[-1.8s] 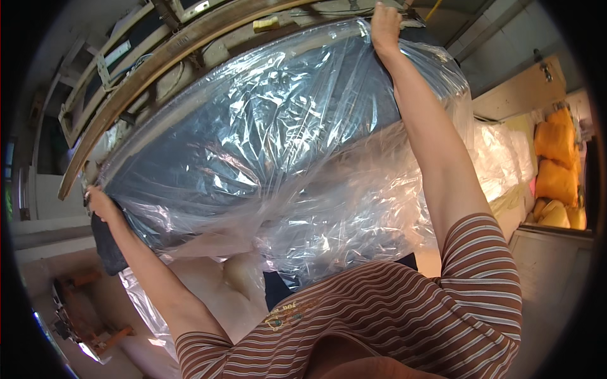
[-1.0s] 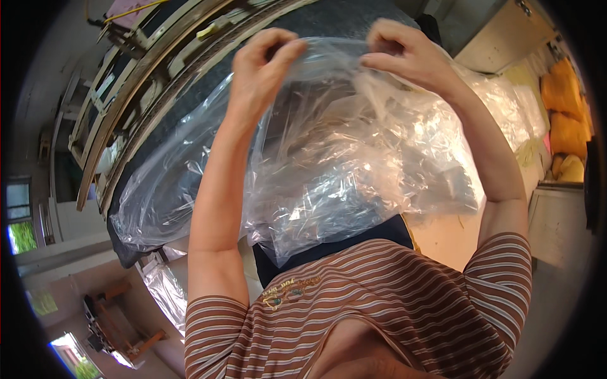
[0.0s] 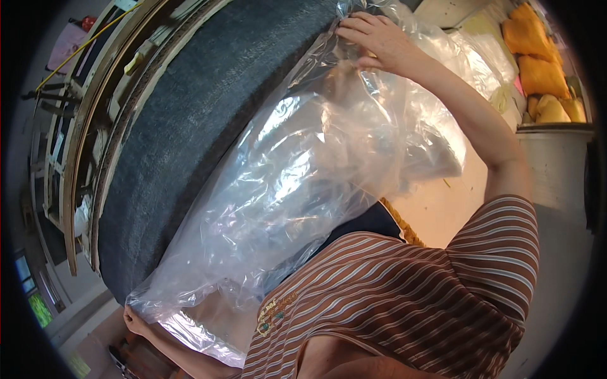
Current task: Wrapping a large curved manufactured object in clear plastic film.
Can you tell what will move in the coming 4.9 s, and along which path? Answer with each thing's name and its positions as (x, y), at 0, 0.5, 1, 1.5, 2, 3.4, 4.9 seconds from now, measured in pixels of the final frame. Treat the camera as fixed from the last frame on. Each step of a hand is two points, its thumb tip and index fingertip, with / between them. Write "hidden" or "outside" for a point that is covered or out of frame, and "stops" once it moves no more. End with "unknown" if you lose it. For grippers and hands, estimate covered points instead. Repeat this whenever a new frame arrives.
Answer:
large clear plastic film: (294, 175) (293, 166) (268, 137) (223, 203) (218, 225) (266, 161) (235, 187)
left hand: (125, 305)/(128, 306) (116, 278)/(117, 281) (115, 275)/(117, 275) (111, 257)/(111, 257) (106, 255)/(107, 255) (116, 287)/(117, 290) (146, 341)/(146, 338)
right hand: (356, 54)/(343, 31) (359, 13)/(364, 2) outside outside (118, 253)/(114, 230) (397, 116)/(376, 92) (226, 19)/(229, 15)

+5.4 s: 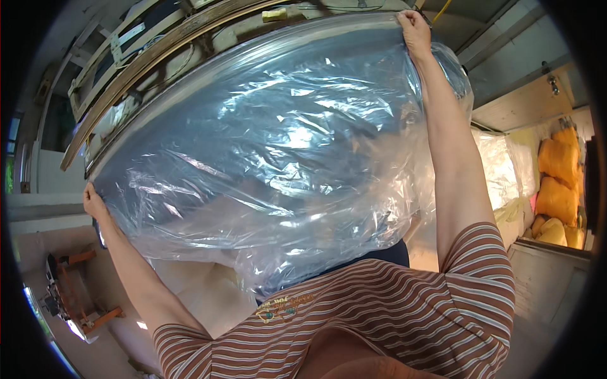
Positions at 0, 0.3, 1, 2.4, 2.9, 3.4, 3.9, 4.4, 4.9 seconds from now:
large clear plastic film: (280, 161) (286, 152) (285, 146) (319, 162) (350, 157) (355, 167) (275, 180) (245, 212) (230, 224)
left hand: (87, 190)/(87, 192) (83, 178)/(83, 178) (77, 185)/(80, 186) (98, 215)/(99, 220) (99, 244)/(103, 246) (103, 216)/(106, 222) (105, 176)/(103, 176) (106, 172)/(111, 175) (108, 169)/(109, 170)
right hand: (388, 14)/(389, 15) (381, 12)/(384, 13) (401, 7)/(403, 8) unknown

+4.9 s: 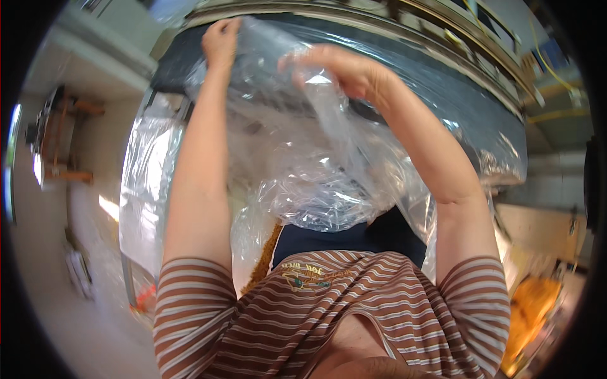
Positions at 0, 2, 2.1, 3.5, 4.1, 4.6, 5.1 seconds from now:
large clear plastic film: (327, 147) (406, 154) (405, 153) (380, 132) (390, 124) (394, 144) (421, 177)
left hand: (238, 20)/(232, 23) (225, 40)/(223, 41) (215, 41)/(214, 41) outside/(255, 1) (240, 4)/(235, 8) (131, 55)/(135, 53) (271, 63)/(269, 55)
right hand: (297, 69)/(286, 71) (489, 112)/(488, 116) (487, 113)/(487, 117) (494, 84)/(494, 87) (504, 89)/(507, 90) (481, 109)/(471, 105) (471, 147)/(465, 129)

